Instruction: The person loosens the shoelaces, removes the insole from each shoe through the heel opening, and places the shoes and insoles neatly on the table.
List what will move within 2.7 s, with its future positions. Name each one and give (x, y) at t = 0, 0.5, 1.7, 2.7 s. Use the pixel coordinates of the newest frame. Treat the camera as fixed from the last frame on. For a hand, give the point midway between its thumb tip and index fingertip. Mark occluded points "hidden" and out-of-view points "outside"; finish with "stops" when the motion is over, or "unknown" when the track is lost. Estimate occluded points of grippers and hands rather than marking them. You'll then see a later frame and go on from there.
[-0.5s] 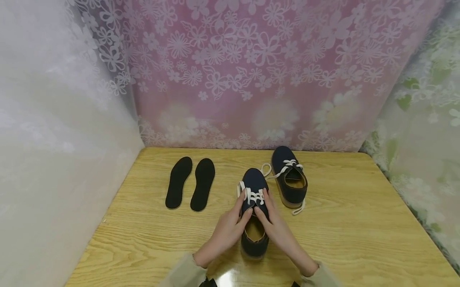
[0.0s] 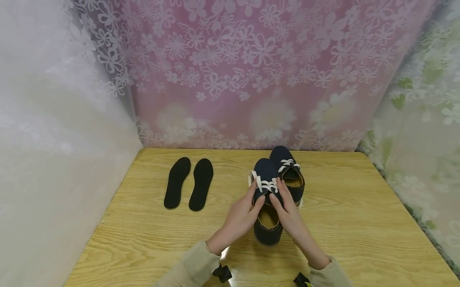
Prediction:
navy sneaker with white laces: (267, 200) (307, 191) (322, 204) (314, 179)
left hand: (265, 187) (305, 177) (323, 190) (318, 195)
right hand: (278, 186) (322, 175) (335, 186) (323, 163)

